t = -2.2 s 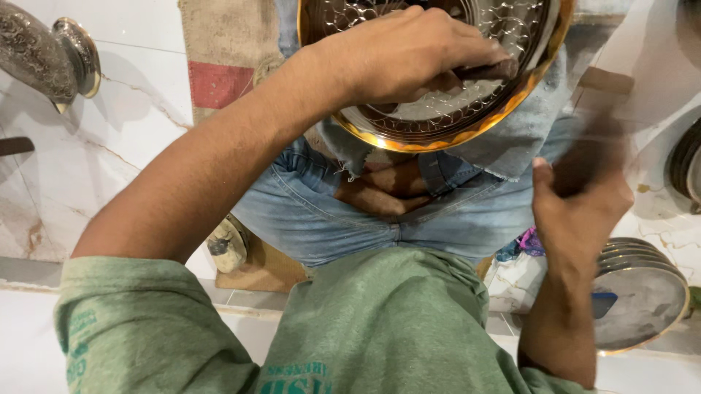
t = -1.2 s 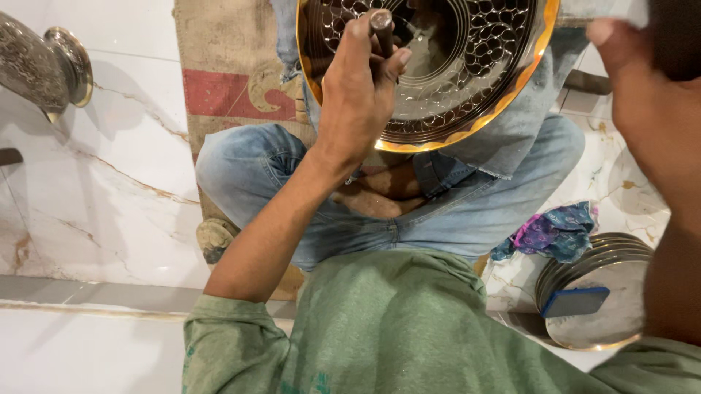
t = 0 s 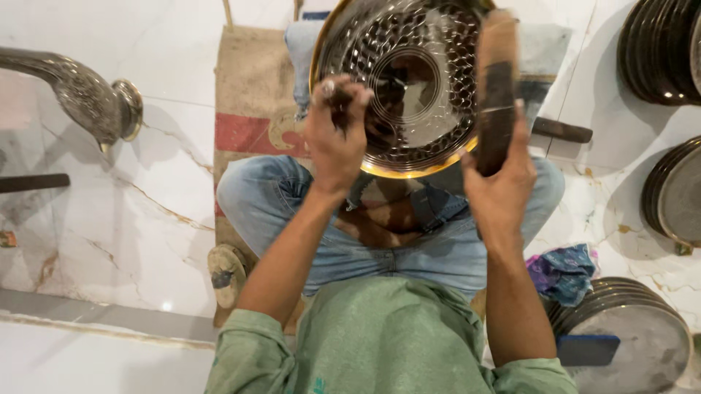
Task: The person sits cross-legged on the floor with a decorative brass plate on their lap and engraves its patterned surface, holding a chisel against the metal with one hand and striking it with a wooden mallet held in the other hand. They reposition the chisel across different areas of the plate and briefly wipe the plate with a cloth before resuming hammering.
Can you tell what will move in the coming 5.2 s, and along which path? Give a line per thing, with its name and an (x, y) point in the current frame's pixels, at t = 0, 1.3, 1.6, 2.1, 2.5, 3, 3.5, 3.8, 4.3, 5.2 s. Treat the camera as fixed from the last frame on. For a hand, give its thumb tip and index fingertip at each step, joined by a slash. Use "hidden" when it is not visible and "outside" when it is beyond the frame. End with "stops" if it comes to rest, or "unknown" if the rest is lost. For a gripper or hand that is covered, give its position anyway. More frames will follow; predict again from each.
small metal chisel: (341, 98) (343, 199) (367, 172) (252, 112) (248, 101) (348, 119) (437, 123) (431, 125) (379, 120) (451, 120)
flat wooden mallet: (496, 115) (460, 247) (467, 254) (459, 278) (459, 278) (457, 262) (552, 230) (556, 163) (489, 109) (544, 207)
left hand: (363, 93)/(346, 80) (370, 209)/(339, 173) (401, 179)/(368, 146) (274, 108)/(249, 93) (262, 96)/(246, 86) (372, 127)/(352, 101) (430, 142)/(458, 102) (422, 144)/(454, 111) (394, 124)/(378, 104) (437, 141)/(469, 103)
right hand: (461, 155)/(526, 104) (443, 258)/(458, 233) (458, 253)/(471, 234) (432, 166)/(437, 153) (461, 160)/(465, 153) (450, 275)/(480, 247) (506, 253)/(553, 228) (540, 191)/(573, 138) (531, 130)/(475, 70) (494, 229)/(553, 202)

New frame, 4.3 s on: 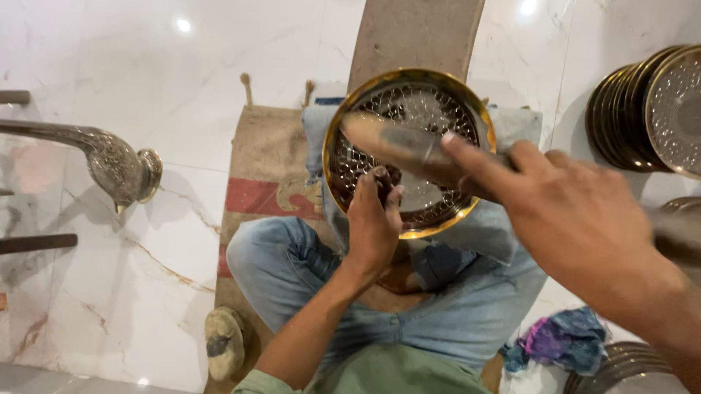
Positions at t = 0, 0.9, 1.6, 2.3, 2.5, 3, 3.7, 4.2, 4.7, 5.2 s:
small metal chisel: (382, 184) (447, 184) (451, 192) (378, 184) (378, 189) (373, 188) (389, 177) (440, 175) (431, 164) (445, 188)
flat wooden mallet: (482, 175) (544, 265) (525, 239) (458, 152) (461, 161) (491, 152) (544, 162) (576, 205) (567, 250) (579, 235)
left hand: (396, 187)/(381, 170) (436, 203)/(463, 170) (439, 204)/(469, 182) (394, 184)/(379, 173) (392, 185)/(377, 179) (391, 186)/(371, 178) (405, 181)/(391, 166) (433, 191)/(444, 162) (426, 183)/(437, 144) (433, 202)/(457, 173)
right hand: (521, 193)/(466, 143) (497, 288)/(552, 260) (520, 265)/(573, 232) (478, 168)/(468, 147) (449, 148)/(425, 119) (495, 171)/(456, 128) (505, 181)/(479, 135) (550, 243)/(560, 197) (529, 276)/(599, 237) (535, 251)/(570, 205)

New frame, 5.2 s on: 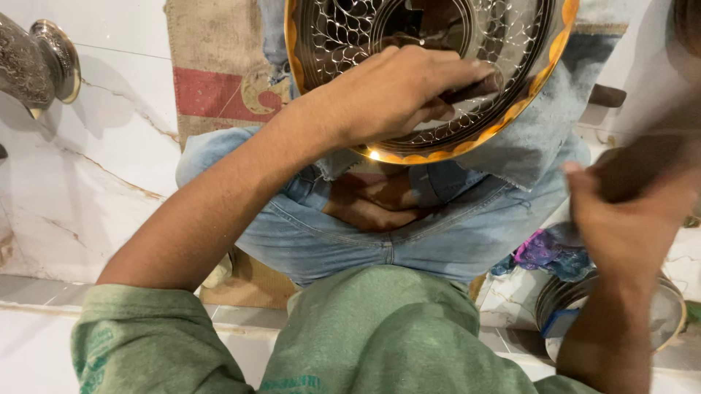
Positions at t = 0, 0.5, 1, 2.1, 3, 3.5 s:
small metal chisel: (467, 91) (421, 79) (368, 106) (417, 82) (477, 46) (469, 108)
flat wooden mallet: (641, 164) (629, 78) (519, 71) (581, 82) (544, 209) (592, 209)
left hand: (447, 111)/(488, 69) (408, 97)/(439, 57) (390, 102)/(369, 83) (432, 95)/(429, 50) (471, 89)/(509, 36) (438, 120)/(489, 93)
right hand: (564, 175)/(636, 119) (588, 125)/(635, 30) (589, 93)/(498, 3) (611, 125)/(644, 25) (490, 222)/(561, 197) (533, 196)/(643, 183)

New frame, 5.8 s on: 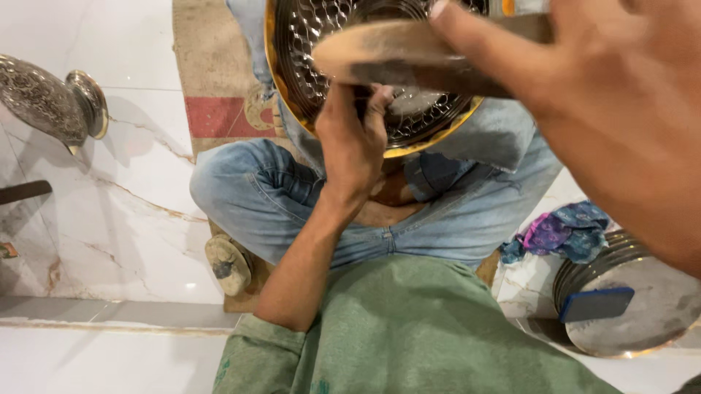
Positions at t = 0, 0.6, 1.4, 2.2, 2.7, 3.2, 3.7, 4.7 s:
small metal chisel: (364, 98) (374, 87) (445, 113) (258, 66) (243, 94) (281, 79) hidden hidden
flat wooden mallet: (482, 60) (502, 61) (549, 178) (472, 250) stops
blue and purple cloth: (559, 232) (559, 232) (559, 232) (559, 232) (544, 244) (403, 35) (436, 172) (417, 134)
left hand: (386, 90)/(367, 85) (396, 89)/(379, 72) (428, 132)/(462, 107) (279, 79)/(266, 60) (261, 93)/(251, 71) (289, 80)/(282, 55) (101, 234)/(85, 228) (253, 278)/(240, 265)
right hand: (542, 47)/outside (542, 92)/(520, 22) (510, 186)/(578, 165) (521, 198)/(573, 174) (554, 205)/(569, 214) (435, 7)/outside (436, 154)/(425, 113) (440, 122)/(453, 88)

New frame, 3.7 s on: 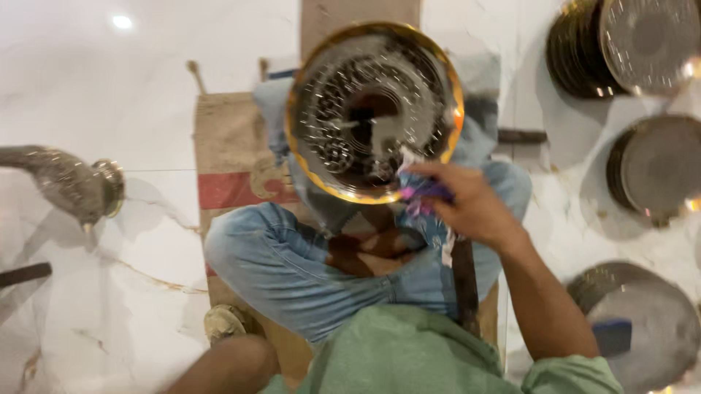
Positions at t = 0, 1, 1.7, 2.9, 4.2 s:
small metal chisel: hidden hidden (351, 137) (384, 118) (413, 125)
flat wooden mallet: (466, 279) (466, 279) (462, 256) (510, 102) (502, 176)
blue and purple cloth: (425, 199) (408, 176) (569, 277) stops
left hand: (147, 268)/(134, 263) (275, 309)/(262, 299) (359, 146)/(351, 125) (389, 133)/(393, 100) (403, 145)/(430, 109)
right hand: (422, 199)/(408, 166) (422, 173)/(428, 145) (449, 261)/(471, 225) (503, 132)/(508, 58) (475, 206)/(522, 166)

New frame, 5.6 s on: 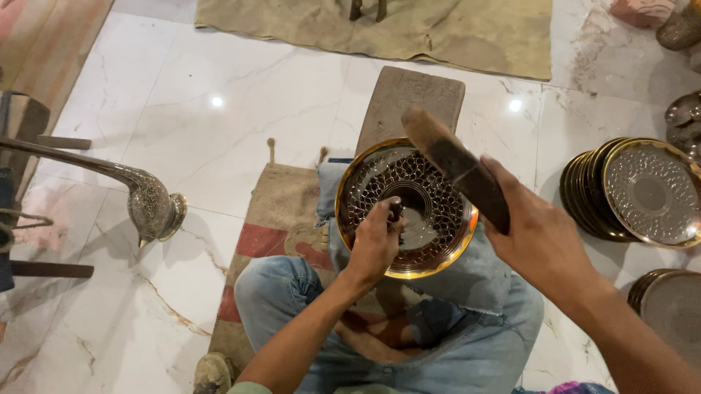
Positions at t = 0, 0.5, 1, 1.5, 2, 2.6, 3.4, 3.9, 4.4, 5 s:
small metal chisel: (395, 213) (426, 222) (431, 240) (414, 199) (431, 219) (433, 229) (379, 218) (389, 218) (420, 223) (406, 200)
flat wooden mallet: (482, 192) (505, 255) (486, 283) (555, 306) (520, 292) (517, 270) (468, 202) (512, 221) (511, 266) (533, 305)
left hand: (404, 222)/(399, 202) (420, 237)/(437, 216) (422, 249)/(444, 234) (424, 217)/(427, 189) (421, 235)/(440, 213) (416, 241)/(448, 222) (393, 221)/(381, 211) (398, 223)/(391, 208) (418, 237)/(429, 216) (416, 219)/(417, 198)
right hand: (482, 216)/(487, 147) (493, 280)/(523, 236) (486, 313)/(505, 274) (505, 306)/(551, 301) (485, 308)/(528, 279) (492, 288)/(534, 257) (471, 211)/(429, 169) (496, 221)/(454, 182) (508, 276)/(502, 230) (495, 308)/(546, 296)

